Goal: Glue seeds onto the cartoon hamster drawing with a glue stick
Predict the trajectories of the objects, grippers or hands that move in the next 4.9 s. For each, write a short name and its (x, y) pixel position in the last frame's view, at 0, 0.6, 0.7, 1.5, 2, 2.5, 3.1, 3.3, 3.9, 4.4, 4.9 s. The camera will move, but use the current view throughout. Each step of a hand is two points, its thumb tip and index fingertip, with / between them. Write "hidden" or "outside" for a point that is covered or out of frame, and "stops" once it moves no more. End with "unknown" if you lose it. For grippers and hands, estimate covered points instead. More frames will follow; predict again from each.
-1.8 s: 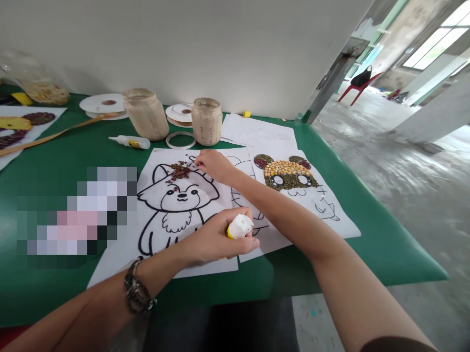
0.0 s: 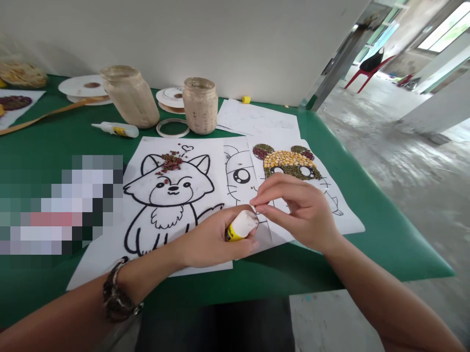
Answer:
small green seed: (253, 206) (243, 219) (244, 219) hidden hidden hidden hidden hidden hidden (247, 216) (246, 219)
left hand: (259, 243)/(249, 240) (249, 250)/(244, 244) (247, 248)/(244, 240) (245, 242)/(242, 230) (247, 244)/(244, 229) (246, 251)/(245, 243) (246, 254)/(250, 238) (247, 253)/(244, 237) (248, 253)/(243, 236) (246, 249)/(247, 238) (245, 249)/(246, 239)
right hand: (257, 206)/(252, 207) (252, 220)/(234, 222) (255, 216)/(235, 217) (246, 230)/(238, 224) (257, 218)/(247, 220) (257, 218)/(237, 221) (250, 224)/(237, 222) (250, 225)/(239, 225) (250, 222)/(243, 223) (250, 220)/(244, 210) (249, 221)/(242, 219)

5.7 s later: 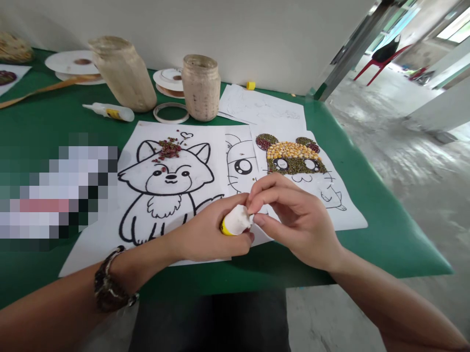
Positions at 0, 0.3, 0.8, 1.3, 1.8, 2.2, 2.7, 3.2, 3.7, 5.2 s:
yellow and white glue stick: (235, 222) (235, 220) (237, 221) (236, 224) (236, 224) (236, 224) (236, 225) (236, 225) (236, 224) (235, 193)
small green seed: (250, 216) (260, 204) hidden hidden hidden hidden hidden hidden hidden hidden
left hand: (249, 237)/(251, 226) (249, 236)/(248, 222) (250, 237)/(247, 224) (250, 237)/(243, 227) (249, 238)/(244, 227) (250, 241)/(245, 228) (251, 241)/(246, 228) (250, 241)/(244, 228) (249, 239)/(243, 228) (243, 204)/(246, 187)
right hand: (251, 216)/(249, 217) (263, 203)/(262, 203) (295, 175)/(291, 178) (288, 176)/(283, 179) (290, 177)/(288, 175) (288, 175)/(285, 177) (291, 176)/(286, 175) (294, 176)/(284, 178) (294, 177)/(286, 179) (291, 183)/(285, 184)

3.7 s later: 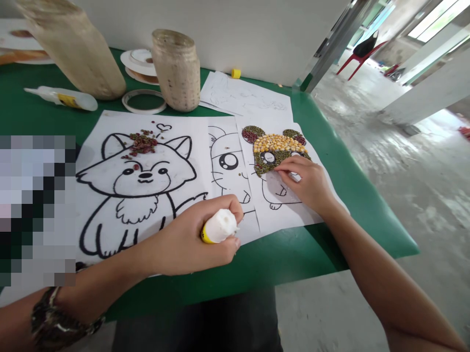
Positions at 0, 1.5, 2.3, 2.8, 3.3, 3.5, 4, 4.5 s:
yellow and white glue stick: (218, 227) (217, 191) (226, 200) stops
small green seed: hidden hidden (278, 172) (274, 174) (271, 226) (269, 222) (261, 219) (268, 192)
left hand: (233, 242)/(225, 231) (226, 203)/(230, 184) (234, 211)/(236, 203) (229, 209)/(226, 159) (267, 230)/(272, 216) (256, 222)/(274, 218) (250, 212)/(249, 220) (260, 212)/(256, 230)
right hand: (281, 170)/(273, 173) (278, 177)/(272, 178) (280, 169)/(275, 170) (283, 180)/(274, 170) (296, 235)/(271, 227) (284, 236)/(268, 222) (260, 221)/(254, 217) (266, 229)/(271, 226)

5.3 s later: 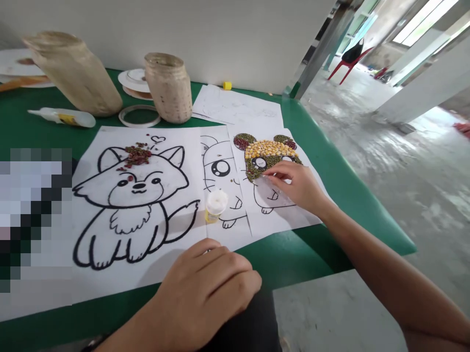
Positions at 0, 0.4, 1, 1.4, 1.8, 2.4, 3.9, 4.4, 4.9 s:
small green seed: (262, 176) (262, 175) hidden hidden hidden hidden (265, 183) (263, 188) hidden
left hand: (241, 278)/(253, 291) (240, 268)/(247, 278) (239, 266)/(247, 277) (241, 267)/(250, 276) (260, 262)/(264, 269) (254, 212)/(259, 214) (251, 207)/(258, 204) stops
right hand: (268, 176)/(262, 177) (267, 174)/(261, 177) (266, 178)/(258, 178) (270, 173)/(261, 174) (271, 175)/(262, 176) (271, 187)/(263, 193) (278, 180)/(269, 182) (273, 185)/(267, 188) (272, 187)/(265, 192)

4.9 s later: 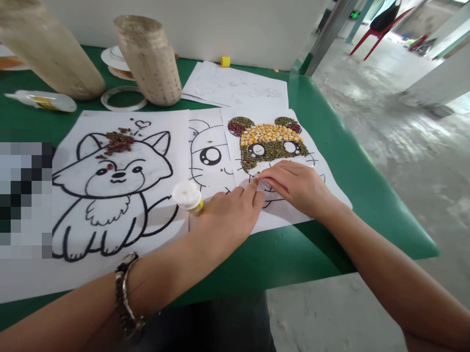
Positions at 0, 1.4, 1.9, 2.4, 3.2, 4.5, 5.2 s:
right hand: (265, 178)/(258, 183) (273, 166)/(268, 165) (273, 178)/(265, 173) (268, 163)/(258, 164) (267, 165)/(263, 166) (263, 165)/(260, 168) (268, 170)/(253, 168)

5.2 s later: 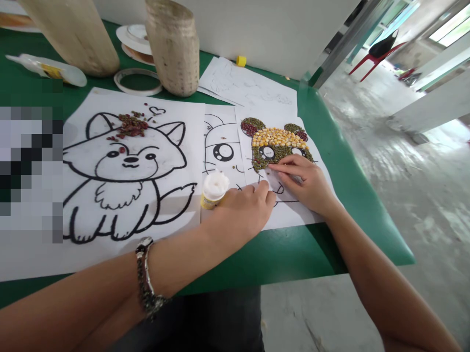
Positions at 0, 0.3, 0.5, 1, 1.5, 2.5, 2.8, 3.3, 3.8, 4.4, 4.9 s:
left hand: (255, 201)/(258, 200) (254, 200)/(258, 199) (254, 200)/(257, 200) (252, 199)/(256, 200) (252, 200)/(255, 200) (253, 199)/(258, 199) (253, 199)/(257, 199) (252, 200)/(257, 200) (252, 200)/(257, 199) (266, 203)/(267, 204) (285, 188)/(284, 198)
right hand: (279, 172)/(265, 168) (279, 174)/(265, 172) (279, 175)/(266, 174) (278, 173)/(267, 169) (283, 170)/(272, 170) (284, 177)/(273, 178) (285, 174)/(273, 173) (281, 173)/(269, 171) (287, 168)/(276, 169) (291, 166)/(286, 165) (290, 194)/(282, 191)

